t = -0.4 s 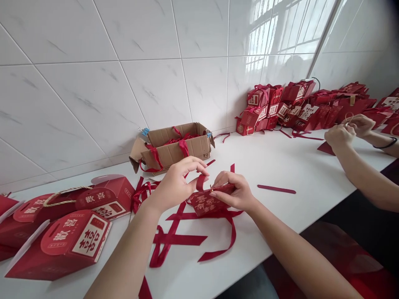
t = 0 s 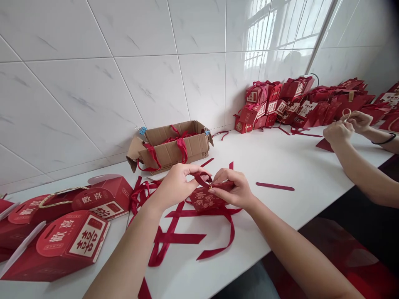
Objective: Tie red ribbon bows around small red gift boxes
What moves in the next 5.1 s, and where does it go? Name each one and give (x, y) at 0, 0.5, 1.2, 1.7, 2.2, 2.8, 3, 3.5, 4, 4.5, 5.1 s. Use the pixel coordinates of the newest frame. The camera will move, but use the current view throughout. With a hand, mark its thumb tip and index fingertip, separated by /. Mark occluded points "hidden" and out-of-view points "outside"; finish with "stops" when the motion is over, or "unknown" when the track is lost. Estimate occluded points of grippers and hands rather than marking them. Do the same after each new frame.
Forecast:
red triangular gift box with strap handle: (208, 199) (209, 199) (209, 197) (209, 197) (207, 190) (209, 189) (209, 189) (211, 190) (210, 191) (211, 182) (245, 142)
left hand: (203, 180)/(212, 177) (202, 184)/(212, 181) (206, 182)/(209, 184) (202, 182)/(209, 185) (204, 187)/(209, 184) (205, 184)/(209, 185) (205, 187)/(208, 186) (208, 188)/(212, 182) (209, 187)/(208, 187) (205, 170)/(199, 162) (211, 189)/(213, 183)
right hand: (211, 191)/(218, 190) (211, 191)/(218, 191) (212, 190)/(219, 190) (213, 188)/(219, 189) (212, 184)/(214, 186) (212, 184)/(210, 182) (212, 185)/(212, 186) (214, 183)/(216, 187) (213, 183)/(215, 189) (212, 192)/(212, 173) (239, 164)/(247, 155)

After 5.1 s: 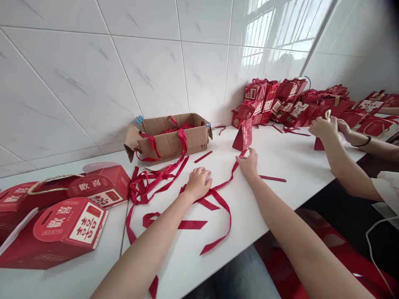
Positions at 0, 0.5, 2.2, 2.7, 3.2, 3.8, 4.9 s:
small red gift box with rounded flaps: (101, 188) (101, 188) (101, 188) (112, 181) (214, 134) (195, 163) (197, 163)
red satin ribbon: (227, 208) (227, 208) (91, 145) (137, 190) (216, 168) (214, 181) (227, 179)
right hand: (237, 157)/(245, 149) (223, 169)/(220, 166) (90, 157)/(96, 130) (105, 182)/(120, 151) (212, 136)/(232, 114) (218, 157)/(216, 147) (222, 149)/(222, 153)

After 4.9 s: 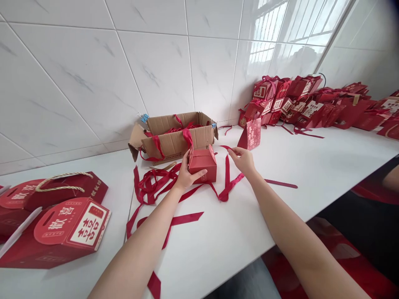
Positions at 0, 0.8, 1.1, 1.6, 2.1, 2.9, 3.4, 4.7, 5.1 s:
small red gift box with rounded flaps: (203, 164) (205, 168) (206, 169) (206, 169) (207, 170) (213, 182) (211, 182) (211, 184) (216, 184)
left hand: (206, 170)/(191, 147) (208, 174)/(196, 151) (208, 174)/(196, 150) (208, 174)/(196, 150) (209, 176)/(198, 150) (211, 187)/(210, 158) (209, 189)/(210, 158) (186, 154)/(209, 161) (204, 147)/(204, 164)
right hand: (229, 150)/(229, 155) (231, 149)/(244, 156) (226, 151)/(239, 159) (223, 151)/(231, 159) (220, 152)/(225, 161) (222, 165)/(223, 161) (226, 154)/(221, 159) (219, 157)/(214, 167) (219, 158)/(212, 167)

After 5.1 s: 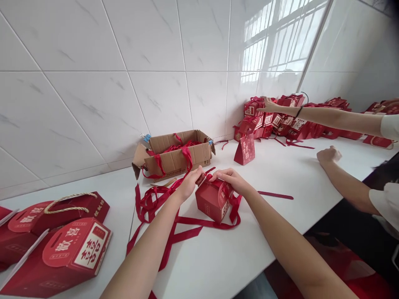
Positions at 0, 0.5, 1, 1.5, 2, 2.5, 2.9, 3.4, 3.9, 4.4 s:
small red gift box with rounded flaps: (213, 199) (214, 202) (198, 213) (195, 211) (173, 204) (183, 195) (193, 195) (199, 198) (198, 199) (176, 238)
red satin ribbon: (231, 198) (224, 187) (186, 191) (183, 201) (170, 189) (179, 182) (202, 164) (215, 169) (214, 171) (192, 197)
left hand: (202, 165)/(203, 181) (193, 163)/(190, 170) (154, 151)/(156, 156) (150, 153)/(152, 157) (160, 160)/(163, 165) (170, 168)/(176, 168) (190, 208)/(175, 207) (172, 188)/(173, 190) (156, 175)/(155, 174) (163, 150)/(165, 154)
right hand: (216, 174)/(210, 182) (218, 176)/(212, 179) (207, 179)/(195, 177) (205, 201)/(194, 180) (192, 183)/(196, 168) (188, 167)/(181, 173) (214, 128)/(212, 139) (231, 124)/(233, 134) (243, 120)/(239, 130) (218, 132)/(219, 143)

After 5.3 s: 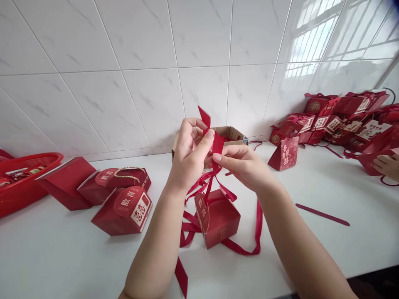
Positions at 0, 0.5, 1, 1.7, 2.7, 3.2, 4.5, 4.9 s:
small red gift box with rounded flaps: (218, 218) (217, 212) (233, 199) (241, 215) (244, 222) (244, 218) (244, 222) (241, 226)
red satin ribbon: (215, 166) (234, 173) (249, 167) (255, 162) (255, 163) (245, 135) (258, 144) (249, 148)
left hand: (218, 130)/(207, 132) (202, 125)/(198, 129) (191, 121)/(190, 121) (226, 114)/(221, 116) (236, 117)/(232, 118) (252, 120)/(241, 116) (248, 149)/(246, 154) (250, 130)/(248, 138)
right hand: (216, 156)/(216, 168) (249, 131)/(245, 143) (267, 122)/(262, 131) (262, 114)/(253, 126) (264, 111)/(256, 127) (240, 118)/(240, 131) (247, 125)/(258, 139) (255, 138)/(245, 148)

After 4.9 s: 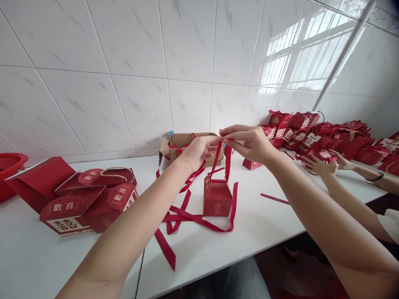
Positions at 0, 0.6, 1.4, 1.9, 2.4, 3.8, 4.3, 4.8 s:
red satin ribbon: (223, 148) (222, 151) (215, 187) (214, 188) (219, 185) (221, 188) (213, 175) (211, 176)
left hand: (224, 137)/(223, 141) (217, 132)/(216, 135) (190, 155)/(191, 155) (191, 159)/(189, 159) (194, 156)/(194, 150) (218, 199)/(206, 192) (214, 192)/(205, 189) (209, 174)/(208, 178)
right hand: (227, 142)/(221, 148) (234, 160)/(225, 161) (264, 262)/(253, 258) (268, 258)/(256, 254) (279, 183)/(271, 181) (224, 186)/(221, 189) (218, 173)/(213, 176) (216, 177)/(216, 177)

